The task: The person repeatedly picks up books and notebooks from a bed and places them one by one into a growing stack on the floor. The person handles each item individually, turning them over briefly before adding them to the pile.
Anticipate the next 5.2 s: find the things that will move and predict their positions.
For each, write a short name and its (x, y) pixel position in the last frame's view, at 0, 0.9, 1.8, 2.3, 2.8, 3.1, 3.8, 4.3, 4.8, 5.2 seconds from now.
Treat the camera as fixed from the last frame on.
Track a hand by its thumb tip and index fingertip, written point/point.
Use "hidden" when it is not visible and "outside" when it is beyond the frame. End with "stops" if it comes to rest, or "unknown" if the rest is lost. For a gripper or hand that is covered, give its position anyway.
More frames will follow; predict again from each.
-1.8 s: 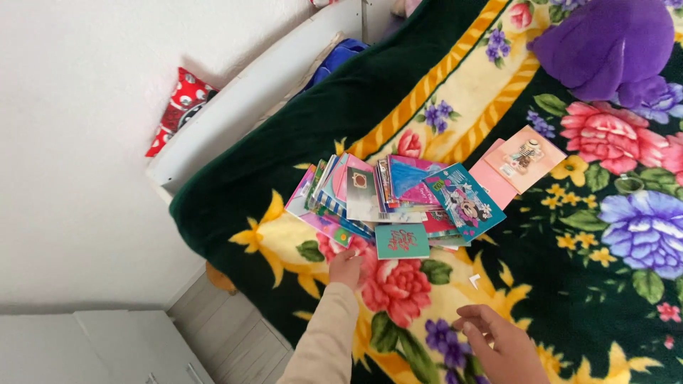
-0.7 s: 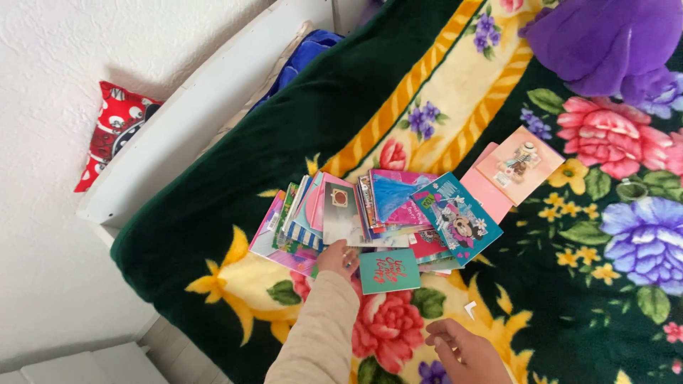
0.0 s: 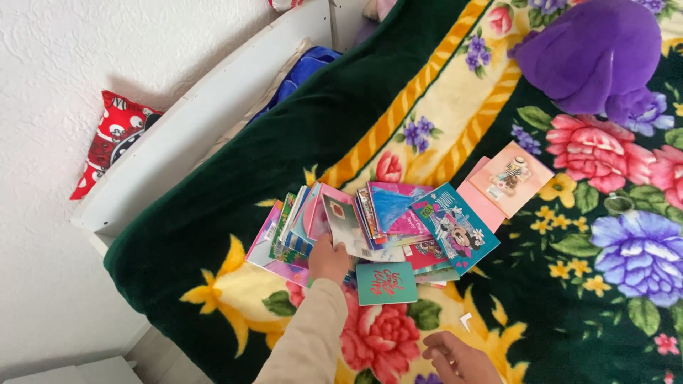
guitar-cover notebook: (354, 229) (373, 267) (426, 367) outside outside outside outside hidden hidden hidden
left hand: (338, 243)/(339, 246) (330, 296)/(317, 266) outside outside outside outside unknown
right hand: (433, 350)/(427, 346) (461, 286)/(425, 296) (511, 380)/(506, 369) outside outside outside outside unknown

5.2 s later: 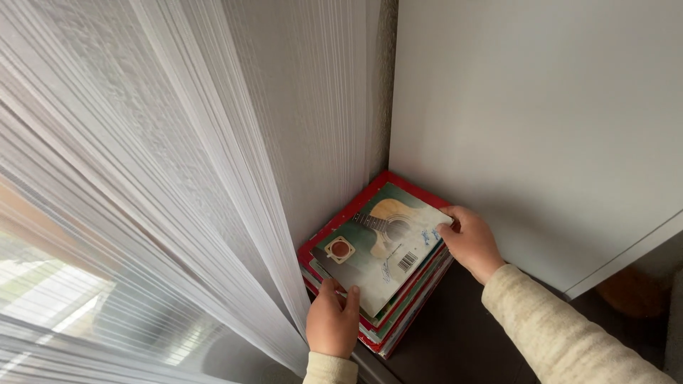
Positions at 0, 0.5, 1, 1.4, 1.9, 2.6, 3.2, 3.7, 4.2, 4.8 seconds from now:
left hand: (356, 289)/(344, 294) (360, 293)/(348, 303) (392, 288)/(378, 275) (409, 296)/(397, 275) (396, 299)/(390, 275) outside/(588, 358) outside outside outside outside
right hand: (440, 225)/(439, 212) (440, 229)/(439, 217) (418, 246)/(416, 228) (409, 261)/(404, 238) (462, 290)/(456, 269) outside outside outside outside outside

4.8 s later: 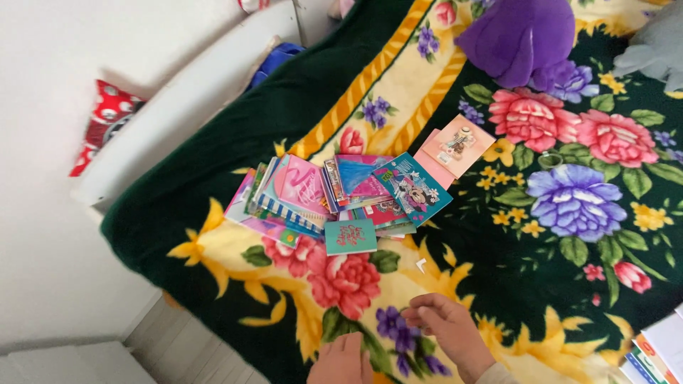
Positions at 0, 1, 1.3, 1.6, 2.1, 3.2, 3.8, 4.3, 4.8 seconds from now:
teal Minnie Mouse notebook: (413, 189) (413, 189) (420, 180) (417, 183) (420, 205) (399, 320) outside outside outside
left hand: (368, 352)/(359, 336) (387, 275)/(388, 275) (386, 275)/(387, 274) (383, 273)/(386, 273) (358, 234)/(372, 245) (342, 369)/(349, 368) outside outside unknown
right hand: (423, 310)/(413, 308) (429, 211)/(426, 222) (434, 211)/(432, 212) (437, 217)/(433, 218) (446, 248)/(443, 247) (463, 321)/(459, 320) (479, 348)/(472, 329) outside outside

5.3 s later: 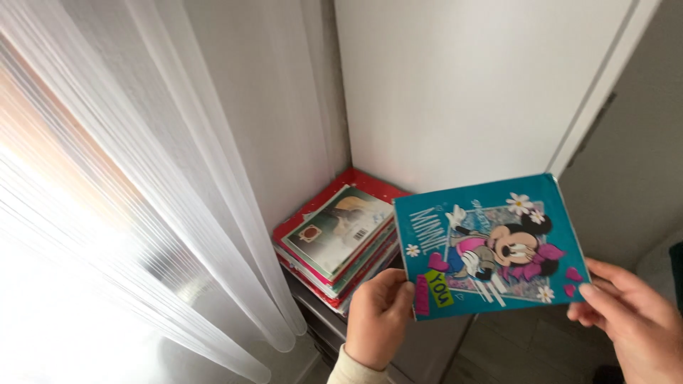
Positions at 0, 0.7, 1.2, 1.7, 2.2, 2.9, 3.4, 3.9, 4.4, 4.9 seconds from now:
teal Minnie Mouse notebook: (489, 246) (323, 205) (328, 220) (332, 228) (330, 219) (347, 217) (347, 217) (347, 217) hidden hidden
left hand: (411, 284)/(418, 286) (290, 244)/(291, 255) (302, 250)/(301, 261) (307, 254)/(307, 266) (327, 253)/(319, 242) (337, 262)/(339, 251) (370, 272)/(362, 251) (473, 311)/(477, 291) (526, 340)/(529, 319) outside/(608, 371)
right hand: (585, 286)/(582, 261) (373, 185)/(368, 174) (371, 193)/(368, 187) (378, 205)/(375, 200) (360, 206)/(362, 196) (362, 222)/(363, 213) (443, 252)/(439, 243) (649, 355)/(639, 339) outside outside

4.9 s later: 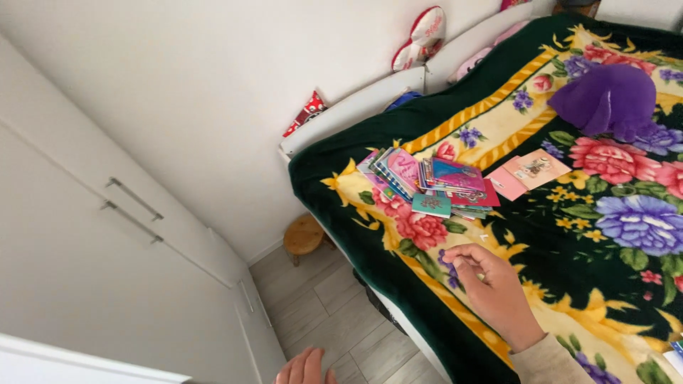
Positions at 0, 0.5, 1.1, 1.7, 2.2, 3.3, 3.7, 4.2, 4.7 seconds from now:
pink tulip notebook: (403, 169) (403, 169) (403, 169) (403, 169) (414, 166) (413, 147) (431, 136) (454, 180) (470, 196)
left hand: (331, 366)/(322, 353) (385, 315)/(377, 297) (433, 247)/(428, 239) (410, 195)/(406, 189) (409, 182)/(400, 172) (397, 149)/(396, 147) (405, 147)/(402, 143) (412, 175)/(415, 168) (419, 198)/(420, 186)
right hand: (456, 258)/(442, 258) (511, 246)/(496, 246) (534, 238)/(523, 238) (467, 218)/(460, 222) (478, 231)/(473, 234) (479, 223)/(471, 224) (488, 175)/(474, 183) (506, 215)/(505, 213) (534, 225)/(533, 218)

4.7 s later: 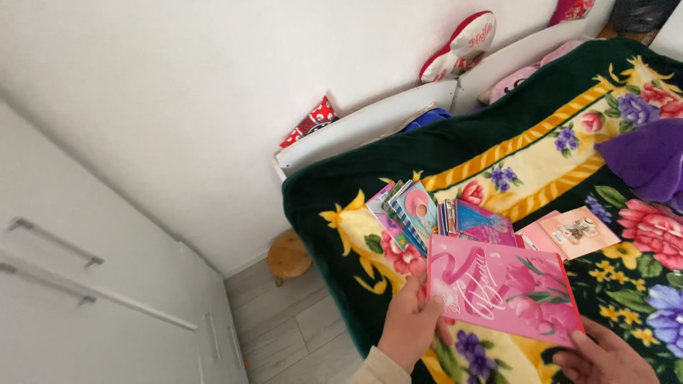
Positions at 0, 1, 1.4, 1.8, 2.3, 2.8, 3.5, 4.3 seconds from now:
pink tulip notebook: (502, 289) (432, 353) (377, 374) outside outside hidden outside outside
left hand: (441, 299)/(441, 274) outside outside outside unknown
right hand: (571, 330)/(569, 316) (504, 365)/(500, 353) (443, 368)/(443, 349) outside/(316, 383) outside unknown

